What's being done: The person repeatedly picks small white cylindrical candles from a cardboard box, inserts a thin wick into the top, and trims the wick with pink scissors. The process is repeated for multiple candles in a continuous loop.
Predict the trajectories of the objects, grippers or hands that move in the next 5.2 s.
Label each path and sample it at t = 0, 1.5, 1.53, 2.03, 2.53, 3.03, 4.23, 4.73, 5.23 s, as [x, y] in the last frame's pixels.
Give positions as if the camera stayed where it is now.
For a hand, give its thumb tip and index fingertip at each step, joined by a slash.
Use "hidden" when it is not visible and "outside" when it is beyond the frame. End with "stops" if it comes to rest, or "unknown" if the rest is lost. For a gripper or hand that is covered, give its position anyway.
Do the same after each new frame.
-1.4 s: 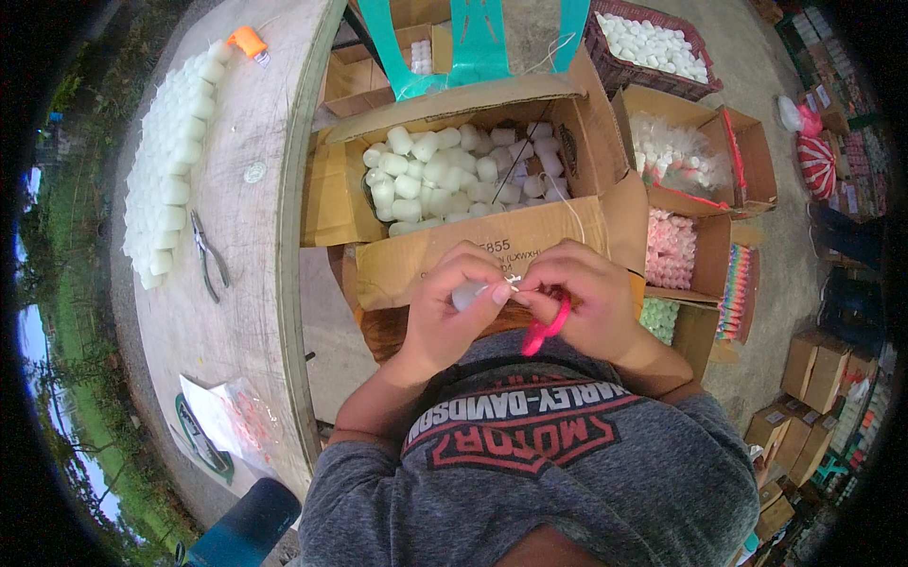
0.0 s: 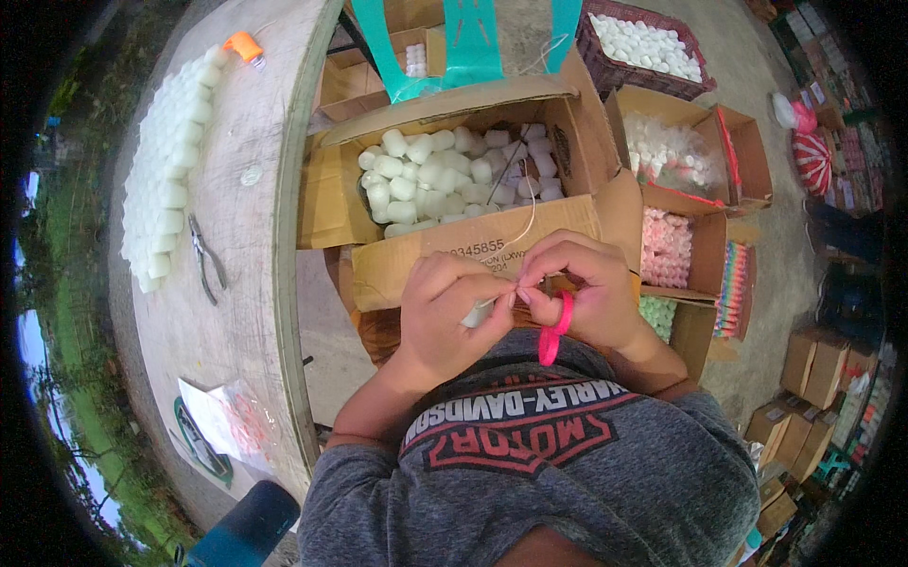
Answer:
pink-handled scissors: [556, 320] [547, 308] [542, 316] [541, 325] [526, 344] [516, 334] [514, 327] [513, 327] [560, 292]
white cylindrical candle: [478, 310] [420, 252] [421, 252] [435, 288] [442, 298] [460, 307] [454, 310] [454, 310] [412, 273]
long white wick string: [529, 221] [460, 143] [460, 143] [495, 194] [515, 212] [533, 212] [562, 261] [556, 238] [493, 181]
left hand: [498, 294]/[500, 284] [399, 230]/[422, 211] [399, 233]/[423, 212] [430, 291]/[458, 251] [449, 310]/[476, 270] [478, 312]/[504, 282] [465, 321]/[494, 288] [467, 323]/[496, 287] [427, 263]/[445, 235]
right hand: [523, 298]/[532, 282] [557, 352]/[526, 215] [547, 360]/[523, 212] [598, 414]/[497, 244] [546, 418]/[522, 296] [515, 398]/[521, 292] [501, 365]/[516, 296] [497, 369]/[529, 313] [528, 322]/[565, 272]

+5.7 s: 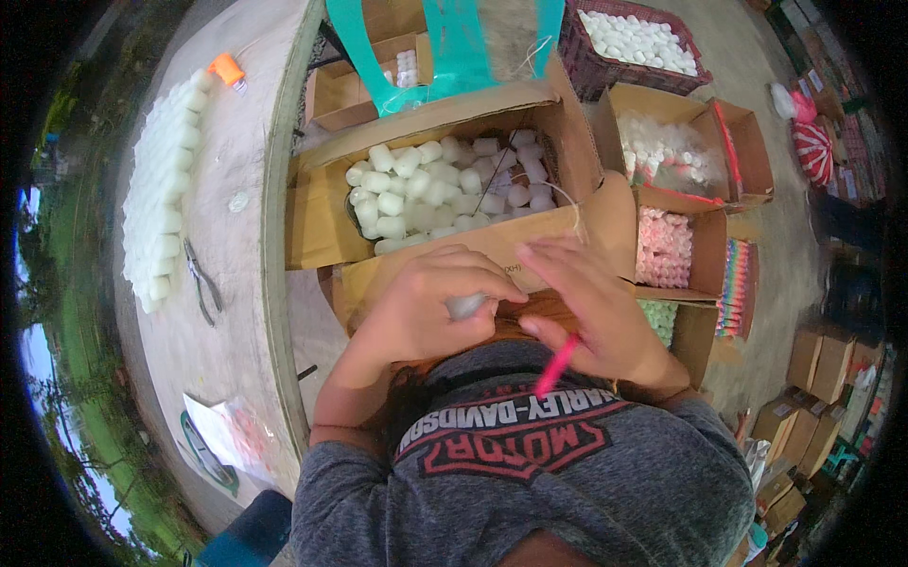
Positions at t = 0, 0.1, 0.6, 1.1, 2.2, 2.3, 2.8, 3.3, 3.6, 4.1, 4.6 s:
pink-handled scissors: [562, 357] [534, 315] [607, 278] [621, 304] [576, 307] [577, 302] [539, 336] [532, 352] [532, 352] [527, 342] [527, 332]
white cylindrical candle: hidden hidden hidden hidden [450, 365] [259, 444] [475, 288] [475, 298] [474, 295] [469, 289] [459, 291]
long white wick string: [572, 206] [569, 222] [585, 208] [588, 220] [554, 219] [556, 218] [552, 244] [537, 249] [540, 251] [535, 243] [540, 242]
left hand: [485, 311]/[514, 292] [490, 297]/[521, 273] [456, 199]/[458, 178] [537, 174]/[537, 169] [435, 391]/[455, 340] [246, 446]/[262, 442] [441, 297]/[465, 256] [446, 310]/[469, 260] [450, 311]/[462, 257] [452, 309]/[454, 257] [446, 312]/[442, 257]
right hand: [524, 324]/[526, 287] [526, 304]/[516, 276] [607, 246]/[609, 235] [618, 282]/[623, 271] [566, 262]/[559, 250] [577, 263]/[567, 243] [523, 315]/[526, 298] [513, 321]/[522, 303] [517, 319]/[524, 304] [516, 313]/[518, 292] [516, 305]/[526, 291]

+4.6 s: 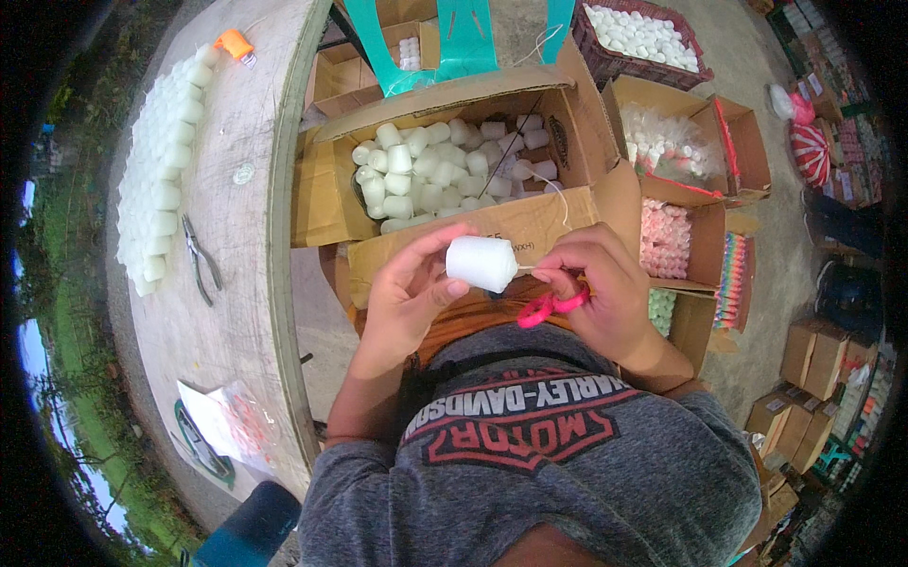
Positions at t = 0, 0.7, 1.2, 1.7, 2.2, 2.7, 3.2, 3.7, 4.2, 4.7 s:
pink-handled scissors: [552, 303] [554, 303] [552, 305] [552, 306] [527, 318] [533, 324] [522, 311] [523, 318] [539, 320] [530, 321]
white cylindrical candle: [481, 262] [479, 263] [489, 265] [490, 266] [488, 315] [477, 293] [478, 291] [474, 293] [473, 290] [467, 295]
long white wick string: [565, 213] [564, 206] [579, 212] [568, 212] [538, 216] [526, 220] [548, 212] [528, 212] [531, 218] [477, 228]
left hand: [467, 283]/[462, 228] [466, 287]/[458, 226] [473, 288]/[465, 231] [474, 284]/[459, 220] [488, 278]/[500, 269] [478, 267]/[494, 270] [505, 288]/[502, 277] [493, 281]/[493, 277] [501, 281]/[496, 270] [493, 284]/[492, 279]
right hand: [540, 276]/[551, 261] [532, 280]/[543, 250] [539, 278]/[542, 256] [535, 277]/[546, 248] [506, 295]/[500, 268] [530, 296]/[526, 282] [516, 289]/[513, 270] [512, 293]/[510, 272] [516, 283]/[525, 271] [518, 298]/[508, 275]

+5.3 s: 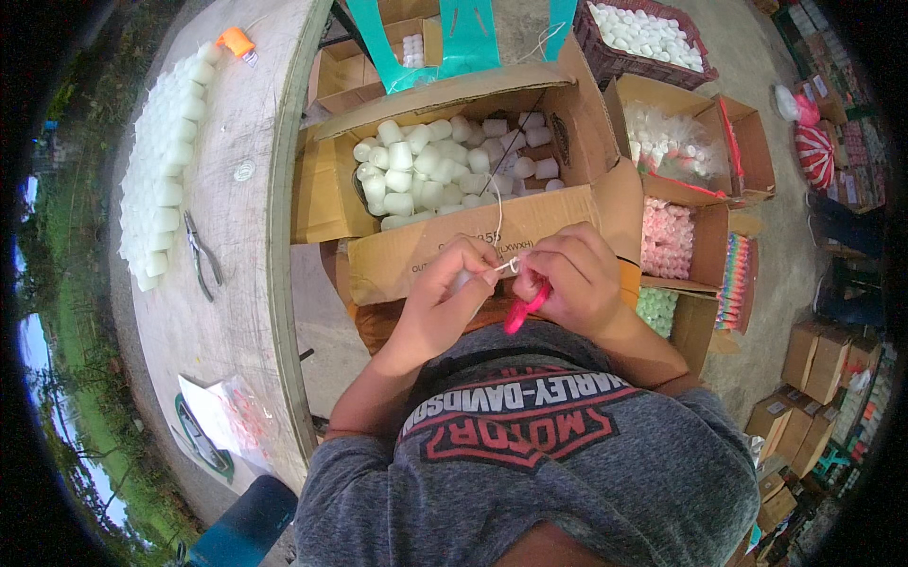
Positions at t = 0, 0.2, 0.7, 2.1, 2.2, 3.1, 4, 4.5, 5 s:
pink-handled scissors: [529, 303] [531, 311] [540, 324] [582, 244] [578, 238] [495, 318] [567, 266] [588, 289] [583, 241]
white cylindrical candle: [460, 282] [456, 279] [462, 308] [402, 251] [399, 256] [441, 296] [470, 163] hidden hidden
long white wick string: [499, 215] [500, 215] [490, 213] [521, 208] [529, 211] [532, 236] [549, 234] [568, 264] [560, 216]
left hand: [492, 280]/[487, 278] [483, 278]/[478, 276] [475, 300]/[474, 296] [395, 226]/[407, 200] [384, 231]/[398, 200] [453, 288]/[482, 263] [482, 168]/[489, 158] [548, 180]/[557, 157] [463, 189]/[489, 166]
right hand: [526, 267]/[533, 260] [527, 269]/[533, 259] [511, 301]/[522, 292] [597, 239]/[579, 184] [582, 256]/[571, 182] [493, 366]/[484, 316] [564, 247]/[566, 230] [578, 263]/[564, 232] [568, 217]/[578, 197]

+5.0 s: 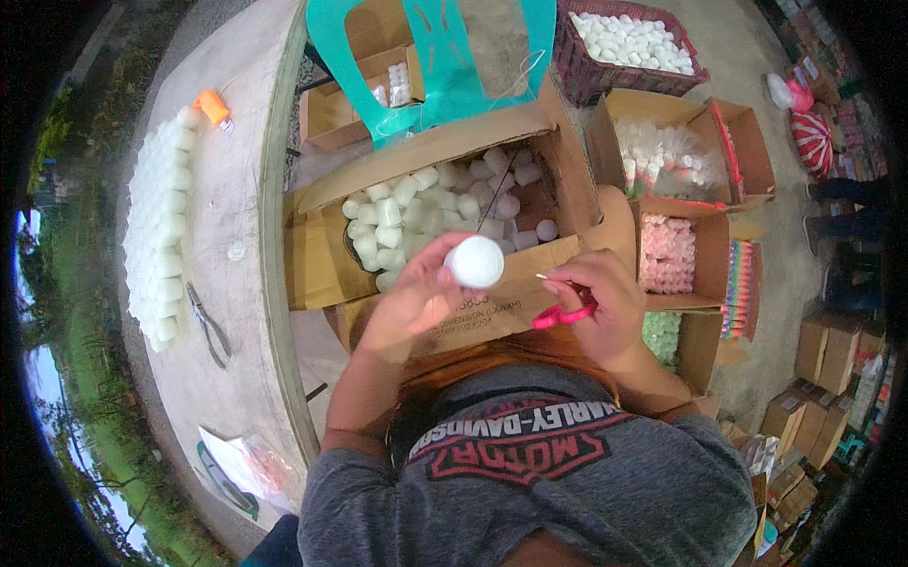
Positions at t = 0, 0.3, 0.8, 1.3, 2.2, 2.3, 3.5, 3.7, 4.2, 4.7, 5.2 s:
pink-handled scissors: [565, 313] [536, 363] [534, 394] [541, 390] [546, 383] [547, 383] [482, 176] [490, 268] [509, 377] [523, 384] [531, 390]
white cylindrical candle: [475, 262] [482, 311] [481, 336] [473, 345] [480, 358] [478, 360] [381, 290] [374, 273] [389, 275] [401, 306] [436, 338]
long white wick string: [545, 278] [508, 326] [508, 339] [509, 352] [514, 373] [514, 373] [519, 291] stops
thin dark metal rod: [498, 189] [498, 189] [498, 189] [498, 189] [498, 189] [498, 189] hidden hidden [439, 325] [451, 338] [473, 374]
left hand: [443, 270]/[471, 235] [455, 327]/[481, 274] [471, 361]/[479, 302] [466, 370]/[469, 311] [480, 384]/[477, 336] [480, 385]/[473, 332] [357, 289]/[381, 272] [351, 277]/[373, 260] [358, 287]/[386, 254] [391, 331]/[391, 262] [429, 366]/[396, 288]
right hand: [549, 287]/[558, 270] [516, 332]/[520, 316] [529, 353]/[533, 344] [516, 362]/[519, 343] [524, 368]/[549, 335] [524, 368]/[548, 335] [493, 183]/[477, 177] [497, 251]/[473, 237] [483, 347]/[469, 335] [492, 355]/[487, 349] [492, 373]/[488, 347]

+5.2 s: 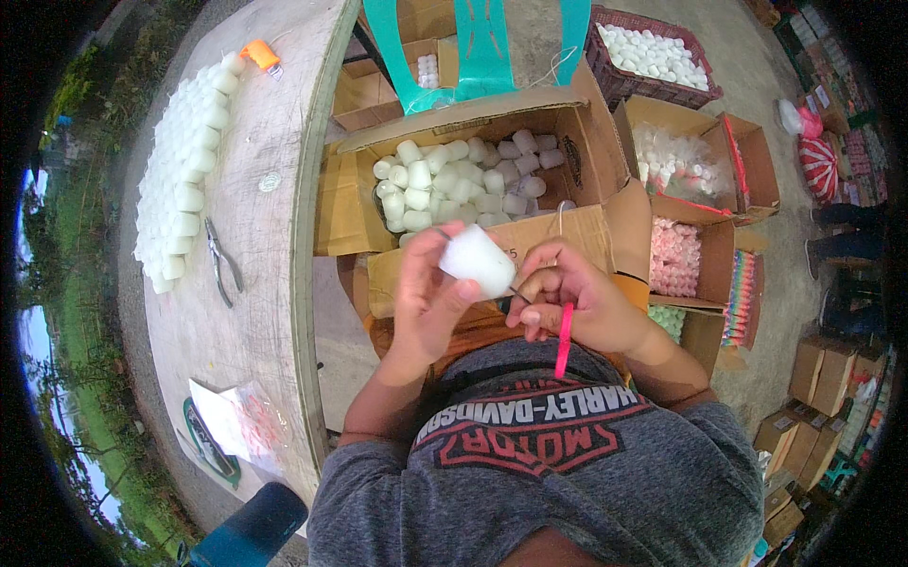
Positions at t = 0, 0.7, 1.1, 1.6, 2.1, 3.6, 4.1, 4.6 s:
pink-handled scissors: [565, 329] [599, 184] [553, 260] [566, 282] [555, 316] [537, 321] [557, 301] [553, 306]
white cylindrical candle: [478, 262] [389, 220] [434, 225] [465, 239] [474, 262] [491, 271] [470, 255] [482, 265]
long white wick string: [562, 217] [562, 217] [551, 275] [533, 245] [518, 274] [531, 268] [529, 259] [540, 264]
thin dark metal rod: [516, 293] [546, 106] stops
left hand: [472, 285]/[441, 215] [365, 227]/[383, 205] [411, 228]/[423, 197] [421, 245]/[457, 212] [440, 270]/[460, 212] [489, 300]/[475, 231] [475, 287]/[448, 217] [490, 296]/[460, 229]
right hand: [527, 309]/[524, 283] [596, 171]/[605, 127] [564, 240]/[562, 223] [559, 259]/[550, 234] [537, 289]/[540, 267] [540, 288]/[544, 268] [543, 280]/[547, 253] [542, 278]/[545, 256]

